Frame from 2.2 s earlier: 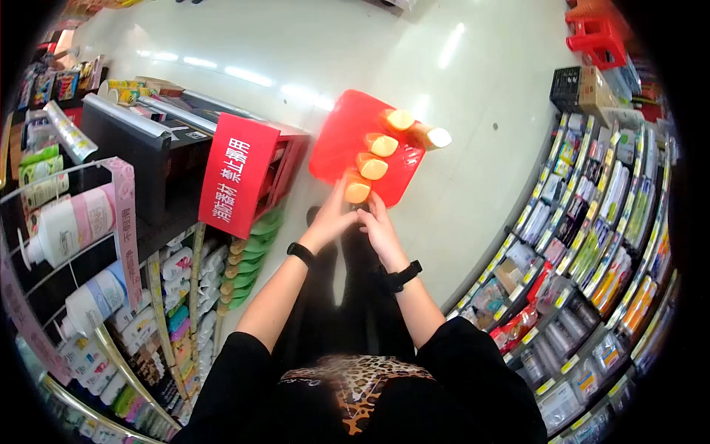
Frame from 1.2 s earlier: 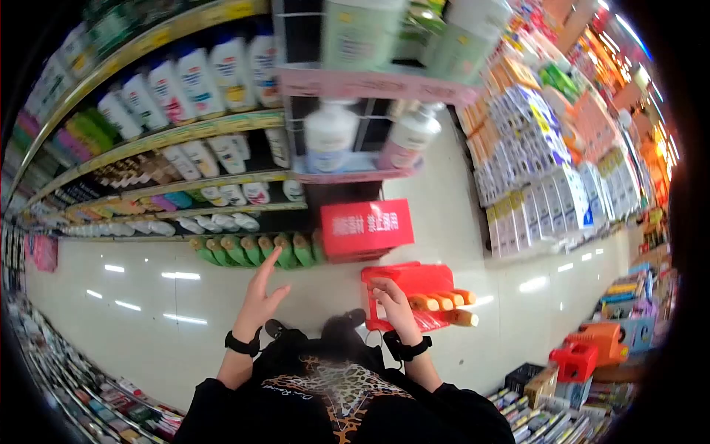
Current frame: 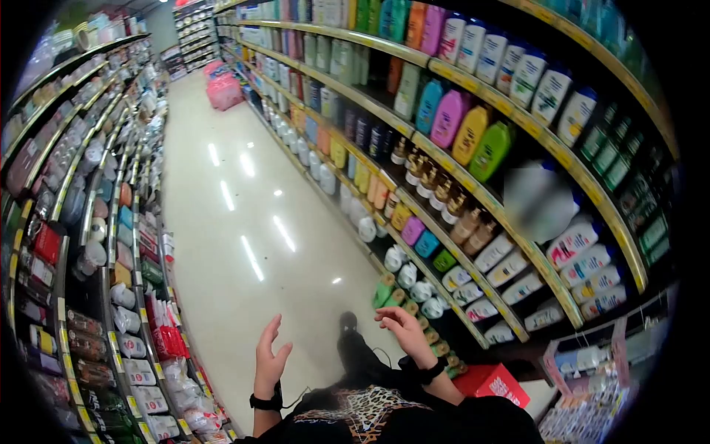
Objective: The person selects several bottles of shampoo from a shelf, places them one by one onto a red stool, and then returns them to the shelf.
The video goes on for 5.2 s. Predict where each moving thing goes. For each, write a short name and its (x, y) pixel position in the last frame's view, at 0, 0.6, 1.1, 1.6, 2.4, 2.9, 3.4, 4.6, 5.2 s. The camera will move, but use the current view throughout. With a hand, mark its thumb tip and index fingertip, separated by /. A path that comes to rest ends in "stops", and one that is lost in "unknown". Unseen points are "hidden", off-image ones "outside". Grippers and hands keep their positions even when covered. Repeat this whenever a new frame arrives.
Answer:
large pale green shampoo bottle: (407, 91) (407, 91) (407, 91) (407, 91) (407, 91) (405, 92) (389, 91) (356, 132) (341, 242)
left hand: (290, 345)/(278, 316) (266, 238)/(254, 215) (283, 177)/(281, 161) (284, 125)/(289, 113) (354, 101)/(364, 93) (387, 100)/(397, 86) (367, 96)/(385, 84) (333, 135)/(365, 138) (316, 231)/(353, 249)
right hand: (382, 321)/(377, 312) (349, 203)/(343, 199) (359, 175)/(357, 172) (341, 137)/(345, 133) (389, 98)/(407, 95) (398, 101)/(418, 95) (374, 100)/(393, 98) (335, 129)/(356, 136) (315, 223)/(324, 255)

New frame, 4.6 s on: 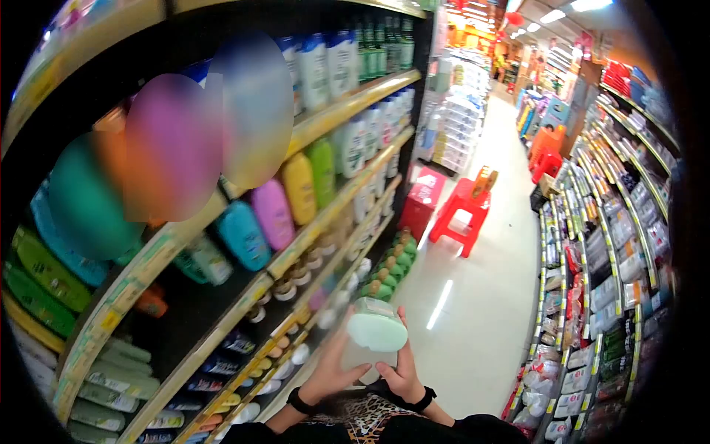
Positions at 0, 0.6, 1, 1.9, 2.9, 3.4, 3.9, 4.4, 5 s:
large pale green shampoo bottle: (376, 326) (499, 277) (522, 246) (508, 189) (518, 156) (494, 140) (484, 144) (477, 162) (470, 170)
left hand: (368, 368)/(356, 322) (493, 308)/(488, 274) (515, 267)/(512, 237) (504, 197)/(499, 179) (519, 159)/(512, 145) (496, 139)/(488, 129) (486, 144)/(477, 133) (480, 155)/(474, 150) (470, 164)/(467, 162)
right hand: (375, 363)/(400, 316) (502, 301)/(522, 271) (517, 264)/(537, 243) (506, 201)/(519, 189) (521, 160)/(527, 152) (497, 142)/(503, 136) (489, 142)/(491, 140) (483, 157)/(484, 158) (475, 164)/(477, 165)

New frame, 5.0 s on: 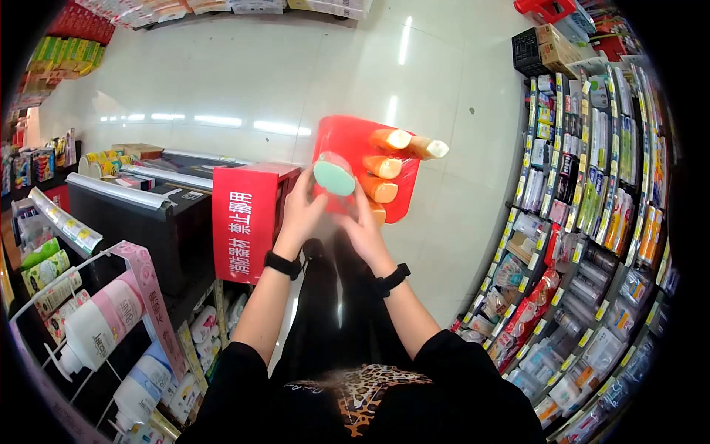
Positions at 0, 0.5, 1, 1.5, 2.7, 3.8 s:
large pale green shampoo bottle: (333, 181) (346, 154) (353, 142) stops
left hand: (322, 194)/(315, 164) (338, 169)/(331, 140) (319, 210)/(312, 166) (221, 389)/(196, 361) outside outside
right hand: (334, 217)/(355, 176) (344, 171)/(368, 148) (374, 198)/(394, 166) (364, 400)/(361, 383) outside/(325, 443) outside

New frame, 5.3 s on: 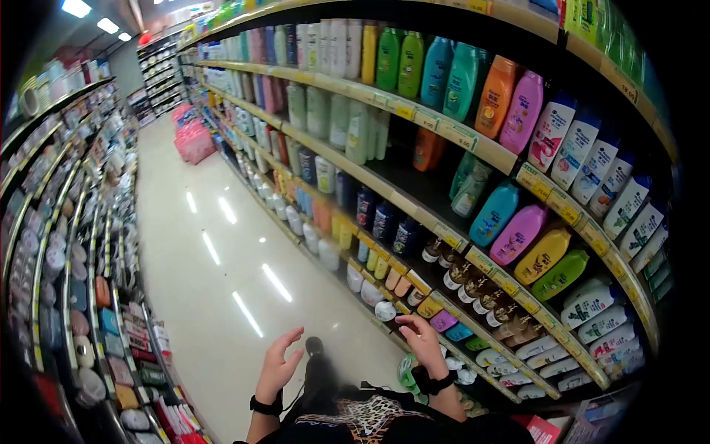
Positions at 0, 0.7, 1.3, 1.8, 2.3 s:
small pale green shampoo bottle: (470, 189) (470, 189) (470, 189) (466, 193) (447, 178)
left hand: (302, 350)/(300, 328) (346, 237)/(359, 222) (435, 209)/(446, 188) (459, 204)/(461, 184) (428, 203)/(433, 170)
right hand: (401, 329)/(398, 320) (411, 260)/(421, 247) (450, 215)/(475, 199) (450, 202)/(479, 191) (427, 206)/(453, 188)

